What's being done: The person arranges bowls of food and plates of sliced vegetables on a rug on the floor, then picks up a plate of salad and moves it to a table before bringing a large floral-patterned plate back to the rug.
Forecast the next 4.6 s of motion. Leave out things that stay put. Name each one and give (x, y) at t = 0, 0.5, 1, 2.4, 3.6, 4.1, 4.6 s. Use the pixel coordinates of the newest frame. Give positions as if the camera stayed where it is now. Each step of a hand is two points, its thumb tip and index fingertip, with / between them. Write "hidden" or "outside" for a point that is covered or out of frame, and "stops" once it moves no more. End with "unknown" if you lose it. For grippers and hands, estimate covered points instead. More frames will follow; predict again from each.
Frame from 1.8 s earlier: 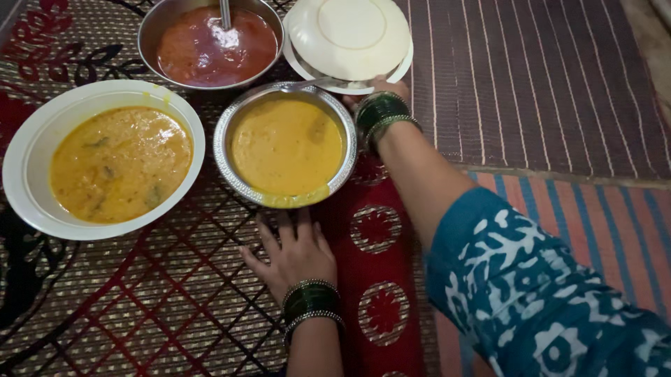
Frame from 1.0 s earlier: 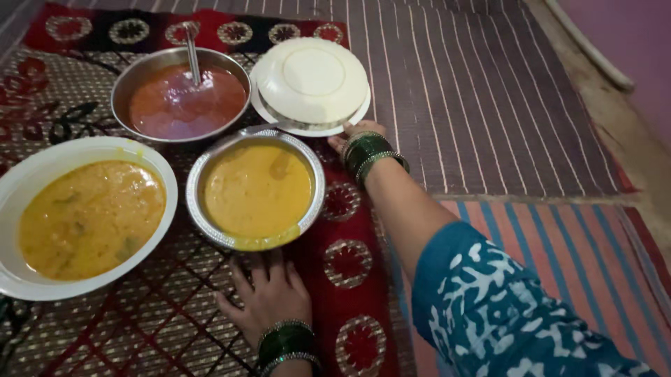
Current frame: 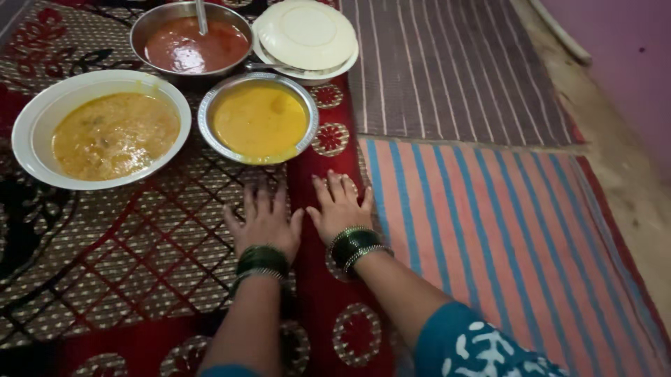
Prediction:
left hand: (298, 210)/(279, 177) (281, 231)/(269, 198) (269, 236)/(258, 205) (105, 214)/(57, 187) unknown
right hand: (314, 212)/(318, 177) (336, 224)/(355, 201) (329, 232)/(307, 193) (199, 259)/(205, 215) unknown

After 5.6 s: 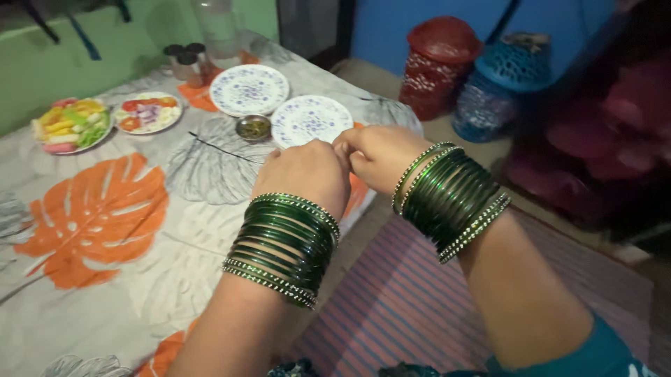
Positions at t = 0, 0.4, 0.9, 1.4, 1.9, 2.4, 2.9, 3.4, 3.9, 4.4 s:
floral plate of sliced tomato, onion and cucumber: (148, 113) (148, 113) (148, 113) (148, 113) (148, 113) (148, 113) (148, 113) (165, 114) (173, 134) (134, 75)
left hand: (344, 145)/(321, 170) (238, 90)/(231, 120) (111, 68)/(99, 65) (86, 98)/(67, 95) (98, 114)/(81, 114) (159, 136)/(155, 142) (152, 144)/(154, 144) (152, 144)/(149, 146) (156, 161)/(152, 163) (115, 115)/(108, 110)
right hand: (352, 157)/(338, 158) (243, 106)/(243, 104) (124, 74)/(103, 51) (95, 105)/(83, 91) (147, 115)/(147, 114) (199, 129)/(202, 127) (213, 129)/(216, 129) (212, 129)/(212, 130) (221, 147)/(224, 149) (202, 85)/(204, 87)

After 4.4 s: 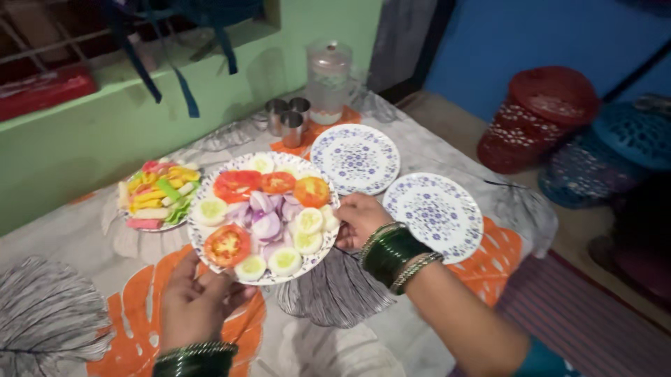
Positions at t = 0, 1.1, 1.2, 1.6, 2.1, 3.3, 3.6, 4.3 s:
floral plate of sliced tomato, onion and cucumber: (265, 218) outside outside hidden hidden hidden hidden hidden
left hand: (229, 270)/(217, 249) outside/(503, 318) outside outside outside outside outside unknown
right hand: (336, 211)/(336, 209) outside outside unknown

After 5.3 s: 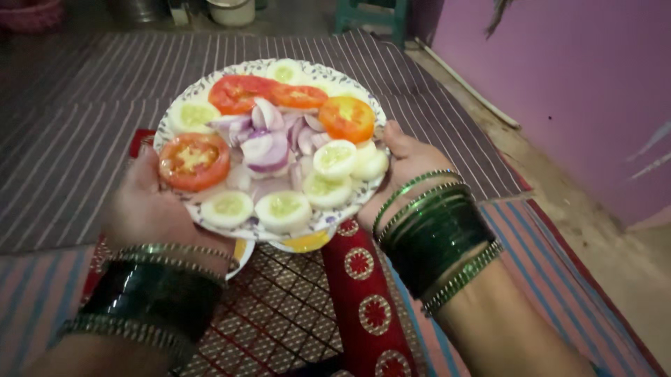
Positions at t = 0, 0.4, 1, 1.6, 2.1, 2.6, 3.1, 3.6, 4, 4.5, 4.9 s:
floral plate of sliced tomato, onion and cucumber: (272, 152) (308, 159) (291, 164) (259, 145) (236, 130) (233, 142) (239, 138) (227, 141) (242, 148) (250, 152) (254, 141)
left hand: (148, 129)/(221, 101) (209, 159)/(234, 149) (212, 165)/(229, 164) (191, 160)/(207, 159) (179, 160)/(187, 157) (179, 176)/(185, 173) (243, 209)/(232, 195) (259, 207)/(250, 197) (261, 201)/(252, 193) (261, 200)/(252, 197) (271, 199)/(242, 194)
right hand: (384, 115)/(337, 108) (399, 136)/(363, 131) (357, 137)/(324, 139) (314, 135)/(301, 138) (285, 125)/(275, 133) (274, 149)/(266, 150) (268, 152)/(265, 152) (225, 145)/(221, 140) (235, 157)/(230, 156) (242, 185)/(242, 188) (241, 190)/(245, 188)

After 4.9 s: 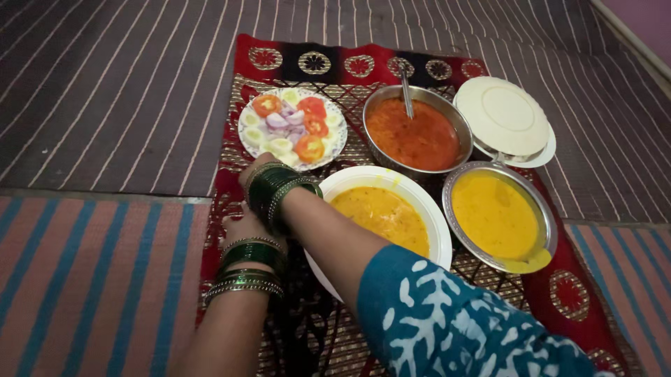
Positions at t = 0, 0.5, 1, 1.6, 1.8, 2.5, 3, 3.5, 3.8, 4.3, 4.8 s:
large white bowl of yellow dal: (382, 220) (382, 220) (382, 220) (382, 220) (356, 257) (353, 236) (297, 203) (247, 236) stops
left hand: (289, 232)/(246, 200) (265, 224)/(247, 205) (256, 238)/(257, 210) (252, 225)/(254, 190) (266, 234)/(275, 227) (296, 255)/(267, 218) (235, 219)/(209, 189) (318, 238)/(313, 189) (399, 281)/(390, 221) unknown
right hand: (250, 187)/(258, 181) (249, 189)/(257, 176) (263, 189)/(252, 183) (295, 207)/(290, 180) (368, 218)/(361, 197) (409, 287)/(404, 269) (415, 282)/(413, 275) (435, 277)/(439, 269) (476, 296)/(488, 270) unknown

